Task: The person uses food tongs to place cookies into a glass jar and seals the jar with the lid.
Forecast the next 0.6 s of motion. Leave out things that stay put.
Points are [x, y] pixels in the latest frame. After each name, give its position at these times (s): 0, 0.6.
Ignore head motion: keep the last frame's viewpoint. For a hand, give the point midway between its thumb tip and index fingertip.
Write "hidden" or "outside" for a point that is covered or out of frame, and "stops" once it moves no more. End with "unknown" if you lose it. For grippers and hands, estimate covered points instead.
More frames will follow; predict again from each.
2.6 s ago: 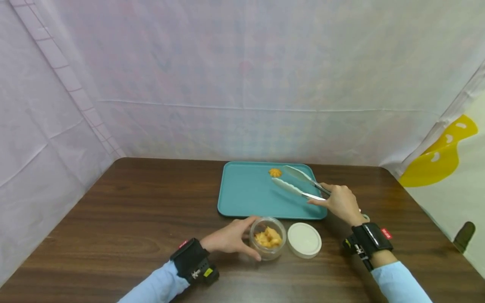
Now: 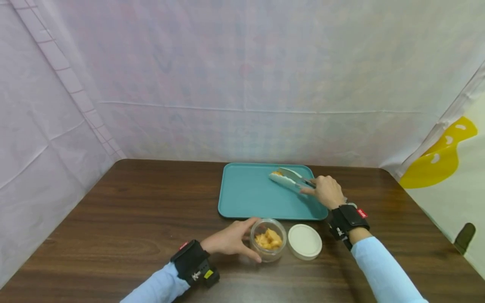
right hand: [302, 186] [309, 193]

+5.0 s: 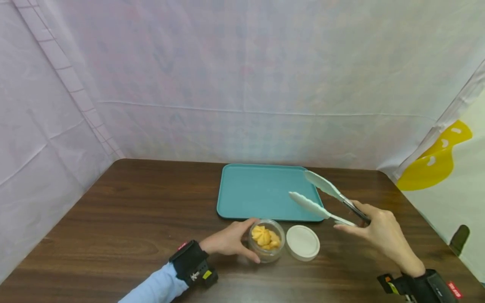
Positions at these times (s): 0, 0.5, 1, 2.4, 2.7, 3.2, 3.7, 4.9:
metal tongs with mint tips: [341, 210] [379, 209] [377, 210] [374, 222] [376, 225] stops
white round jar lid: [302, 242] [302, 242] [302, 242] [302, 242] [302, 242] [302, 242] [299, 227] [266, 233]
right hand: [341, 215] [371, 215] [372, 219] [361, 219] [328, 213] [297, 238] [291, 226] [259, 233]

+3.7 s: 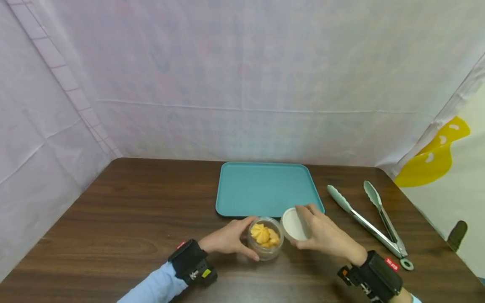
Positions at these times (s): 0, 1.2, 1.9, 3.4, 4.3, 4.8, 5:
white round jar lid: [298, 225] [265, 231] stops
right hand: [290, 224] [258, 231] [255, 233] stops

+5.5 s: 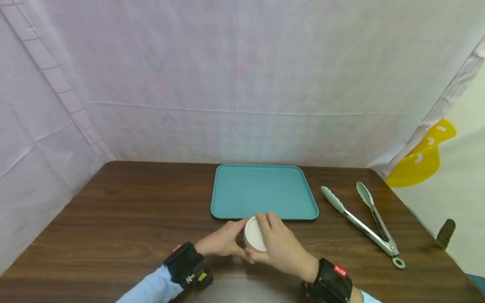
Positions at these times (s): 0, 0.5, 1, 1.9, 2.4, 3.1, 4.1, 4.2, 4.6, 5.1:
right hand: [247, 231] [250, 232] [251, 234] [255, 231] stops

